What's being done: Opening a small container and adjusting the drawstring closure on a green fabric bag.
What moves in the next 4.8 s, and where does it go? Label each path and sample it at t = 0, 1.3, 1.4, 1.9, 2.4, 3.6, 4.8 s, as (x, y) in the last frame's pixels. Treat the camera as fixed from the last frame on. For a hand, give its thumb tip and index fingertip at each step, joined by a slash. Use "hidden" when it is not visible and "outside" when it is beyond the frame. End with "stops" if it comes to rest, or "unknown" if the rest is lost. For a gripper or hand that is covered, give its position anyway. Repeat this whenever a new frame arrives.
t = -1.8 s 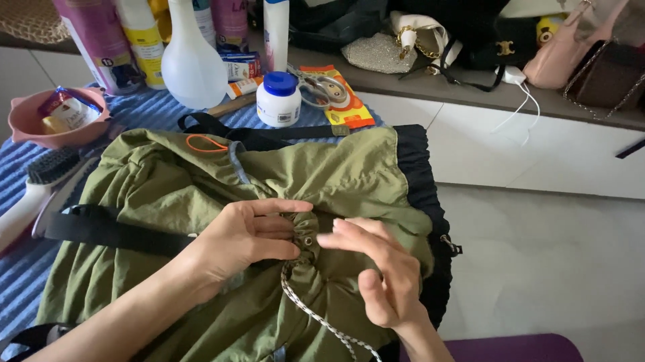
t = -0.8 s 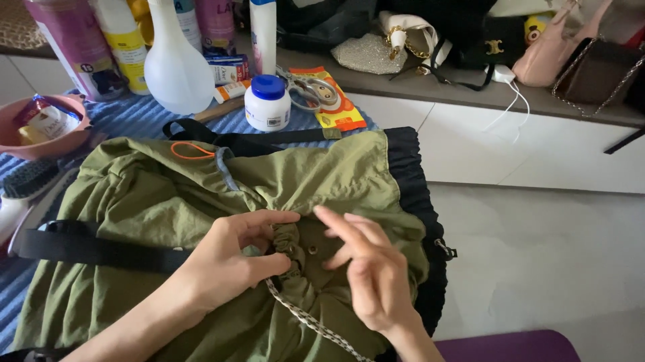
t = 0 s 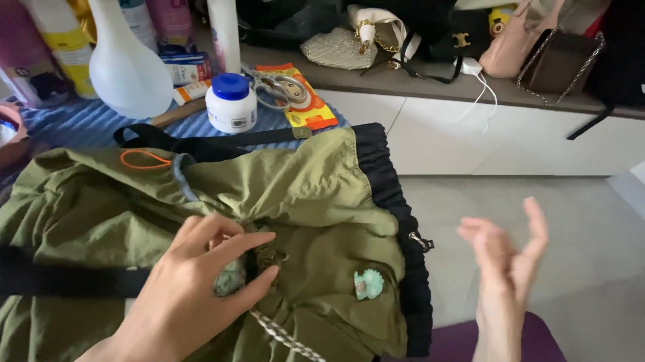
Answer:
olive green drawstring backpack: (202, 261) (214, 257) (216, 259) (213, 253) (211, 252) (211, 254) (209, 257)
left hand: (271, 274)/(274, 234) (334, 251)/(333, 233) (340, 242)/(318, 251) (335, 245)/(328, 249) (334, 248)/(336, 250) (338, 254)/(333, 253) (337, 253)/(336, 249)
right hand: (484, 233)/(528, 202) (444, 248)/(482, 237) (401, 277)/(420, 257) (353, 271)/(340, 234) (363, 296)/(340, 235) (402, 298)/(341, 232) (395, 279)/(366, 222)

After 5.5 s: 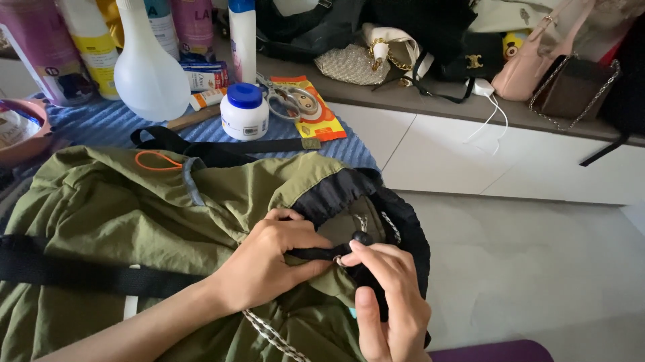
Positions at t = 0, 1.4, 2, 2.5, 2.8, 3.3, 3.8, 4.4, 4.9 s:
left hand: (330, 266)/(337, 254) (326, 283)/(351, 229) (294, 332)/(350, 247) (334, 265)/(333, 268) (312, 285)/(302, 306) (302, 263)/(287, 249) (305, 358)/(238, 312) (363, 267)/(354, 270) (283, 205)/(297, 195)
right hand: (368, 285)/(354, 244) (392, 327)/(420, 257) (367, 277)/(416, 213) (379, 297)/(436, 281) (353, 340)/(415, 293) (463, 292)/(528, 257) (419, 248)/(467, 195) (424, 253)/(500, 198) (418, 258)/(494, 203)

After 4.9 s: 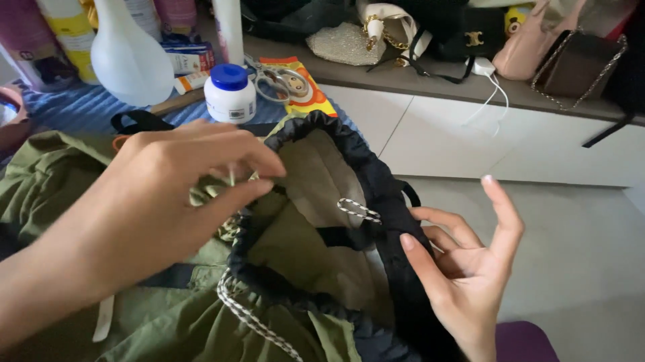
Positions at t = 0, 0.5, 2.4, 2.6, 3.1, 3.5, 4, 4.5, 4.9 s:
olive green drawstring backpack: (202, 251) (201, 257) (182, 281) (181, 283) (242, 253) (169, 274) (200, 262) (177, 244) (182, 239)
left hand: (263, 186)/(278, 176) (242, 303)/(236, 224) (30, 305)/(25, 233) (6, 318)/(3, 241) outside/(22, 339) outside/(56, 317) (123, 204)/(140, 173) (70, 213)/(82, 231) (114, 200)/(106, 204)
right hand: (407, 240)/(485, 182) (405, 240)/(491, 181) (352, 307)/(308, 250) (259, 349)/(190, 299) (362, 219)/(348, 166) (281, 213)/(252, 124) (173, 111)/(167, 78) (213, 158)/(210, 121) (212, 159)/(208, 120)

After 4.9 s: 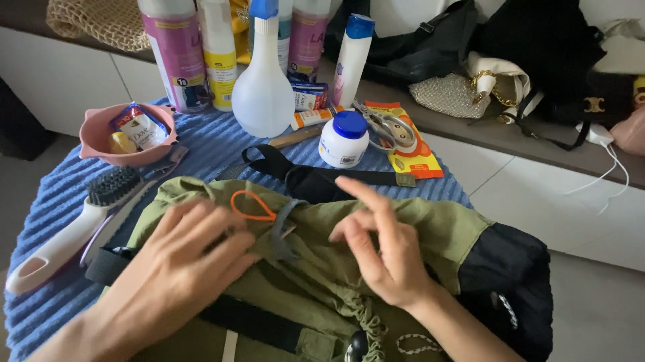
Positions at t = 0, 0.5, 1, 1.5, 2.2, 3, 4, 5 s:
olive green drawstring backpack: (312, 307) (305, 308) (313, 323) (316, 324) (314, 319) (318, 321) stops
left hand: (252, 248)/(244, 250) (285, 206)/(277, 183) outside/(387, 336) outside/(364, 351) outside/(366, 350) stops
right hand: (350, 223)/(347, 180) (545, 177)/(615, 118) (607, 280)/outside (419, 359)/(385, 326) outside/(384, 329) outside/(388, 324) outside/(398, 327) outside/(402, 330)

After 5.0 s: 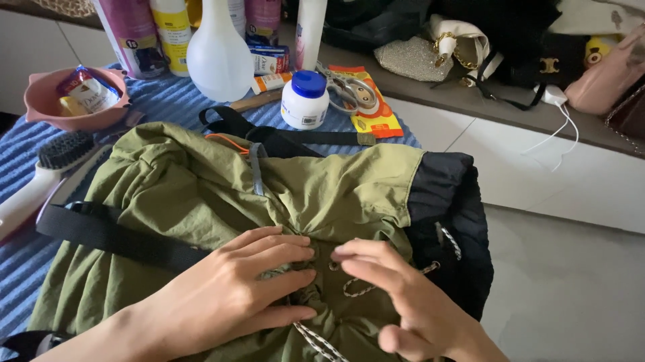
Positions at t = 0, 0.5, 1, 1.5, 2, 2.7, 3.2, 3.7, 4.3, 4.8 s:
olive green drawstring backpack: (265, 254) (264, 255) (268, 250) (273, 246) (272, 247) (272, 249) (267, 251) (274, 248) stops
left hand: (312, 316)/(312, 277) (311, 317)/(312, 278) (302, 318)/(315, 281) (294, 316)/(316, 276) (296, 319)/(317, 276) (348, 312)/(334, 274) (385, 269)/(368, 277) (406, 234)/(402, 253) (406, 227)/(408, 247) (413, 237)/(415, 251)
right hand: (389, 323)/(344, 256) (394, 342)/(361, 258) (529, 328)/(450, 242) (488, 326)/(455, 266) (490, 346)/(435, 275) (475, 324)/(418, 283) (467, 330)/(410, 290) (463, 318)/(422, 253) (449, 315)/(421, 251) (455, 316)/(429, 250)

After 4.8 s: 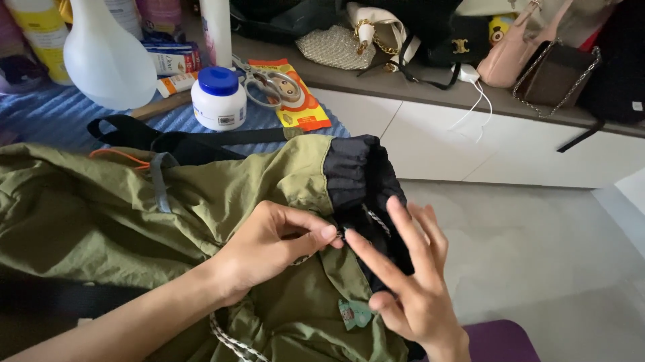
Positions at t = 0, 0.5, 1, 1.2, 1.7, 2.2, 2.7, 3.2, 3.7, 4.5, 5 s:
left hand: (336, 230)/(342, 244) (340, 251)/(346, 258) (336, 244)/(340, 248) (336, 252)/(343, 259) (331, 236)/(331, 243) (337, 251)/(342, 253) (339, 256)/(341, 254) (335, 262)/(343, 253) (343, 286)/(349, 278) (340, 258)/(345, 253) (337, 255)/(339, 255)
right hand: (378, 304)/(354, 241) (378, 293)/(344, 237) (379, 297)/(347, 237) (369, 295)/(339, 242) (379, 308)/(351, 246) (377, 287)/(346, 236) (382, 268)/(361, 235) (369, 275)/(364, 261) (354, 271)/(353, 258) (353, 260)/(354, 244) (347, 265)/(355, 238)

